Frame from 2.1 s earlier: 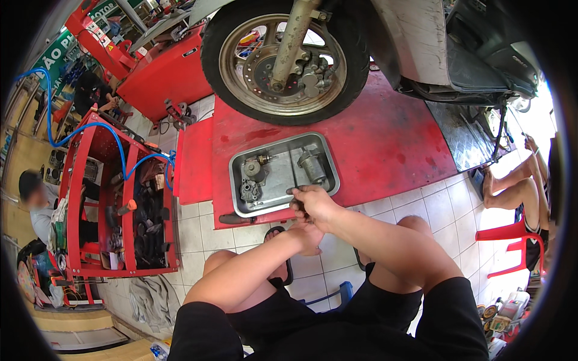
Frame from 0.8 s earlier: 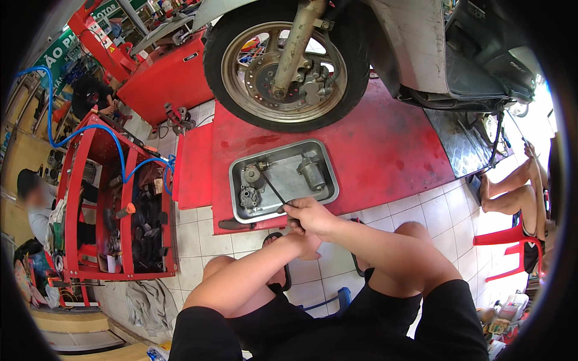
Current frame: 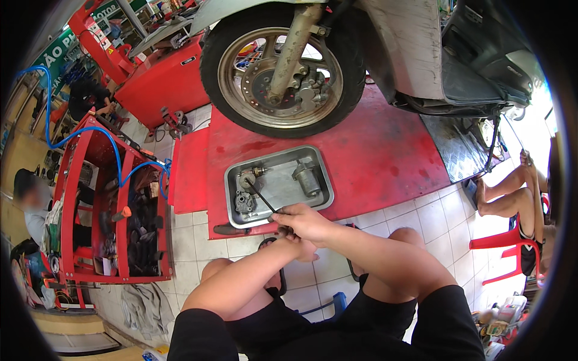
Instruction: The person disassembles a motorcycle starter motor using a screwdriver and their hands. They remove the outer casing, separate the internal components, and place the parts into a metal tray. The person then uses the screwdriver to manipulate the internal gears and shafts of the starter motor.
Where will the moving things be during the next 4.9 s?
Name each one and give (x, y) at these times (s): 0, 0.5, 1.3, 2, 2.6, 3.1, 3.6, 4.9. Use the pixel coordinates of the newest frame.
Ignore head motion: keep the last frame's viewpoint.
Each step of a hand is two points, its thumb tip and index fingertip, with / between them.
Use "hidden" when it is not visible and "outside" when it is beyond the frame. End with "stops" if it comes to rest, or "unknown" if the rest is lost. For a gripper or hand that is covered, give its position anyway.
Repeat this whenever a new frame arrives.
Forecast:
thin black screwdriver: (268, 205) (262, 201) (262, 200) (262, 198) (254, 201) (258, 214) (255, 209) (257, 208)
left hand: (315, 260)/(311, 244) (313, 262)/(308, 246) (320, 252)/(324, 236) (327, 248)/(330, 234) (346, 271)/(354, 255) (375, 257)/(381, 252) (370, 248)/(376, 243) (360, 270)/(365, 256)
right hand: (272, 215)/(274, 226) (271, 216)/(272, 226) (267, 211)/(267, 222) (261, 204)/(262, 215) (257, 210)/(257, 221) (262, 224)/(264, 233) (259, 219)/(260, 228) (259, 220)/(260, 229)

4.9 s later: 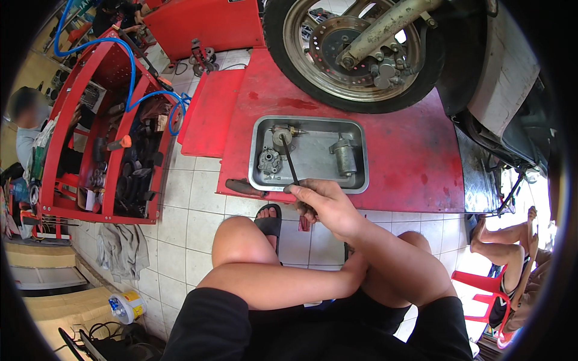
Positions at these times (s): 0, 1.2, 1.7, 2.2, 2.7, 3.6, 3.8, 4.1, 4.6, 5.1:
thin black screwdriver: (294, 172) (313, 158) (317, 161) (301, 165) (301, 159) (301, 156) (300, 156) (304, 154) (301, 159) (302, 160)
left hand: (362, 265)/(369, 252) (351, 280)/(351, 270) (352, 276)/(354, 266) (346, 276)/(352, 267) (352, 276)/(352, 268) (350, 273)/(351, 265) (352, 268)/(356, 262) (354, 272)/(357, 264) (357, 268)/(363, 259) (358, 268)/(364, 259)
right hand: (294, 187)/(289, 197) (317, 173)/(304, 152) (310, 178)/(306, 160) (308, 191)/(303, 166) (309, 178)/(306, 163) (321, 190)/(309, 158) (319, 188)/(306, 158) (319, 186)/(309, 155) (318, 186)/(307, 162) (318, 186)/(308, 163)

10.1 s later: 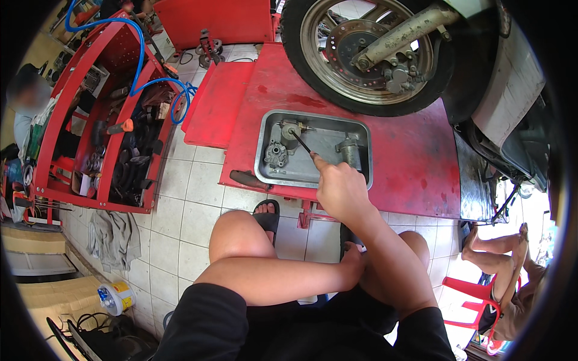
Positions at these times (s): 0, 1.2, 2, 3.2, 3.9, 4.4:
right hand: (329, 184)/(318, 155) (332, 174)/(320, 152) (330, 172)/(320, 153) (326, 188)/(316, 157) (325, 185)/(315, 157) (324, 183)/(315, 153)

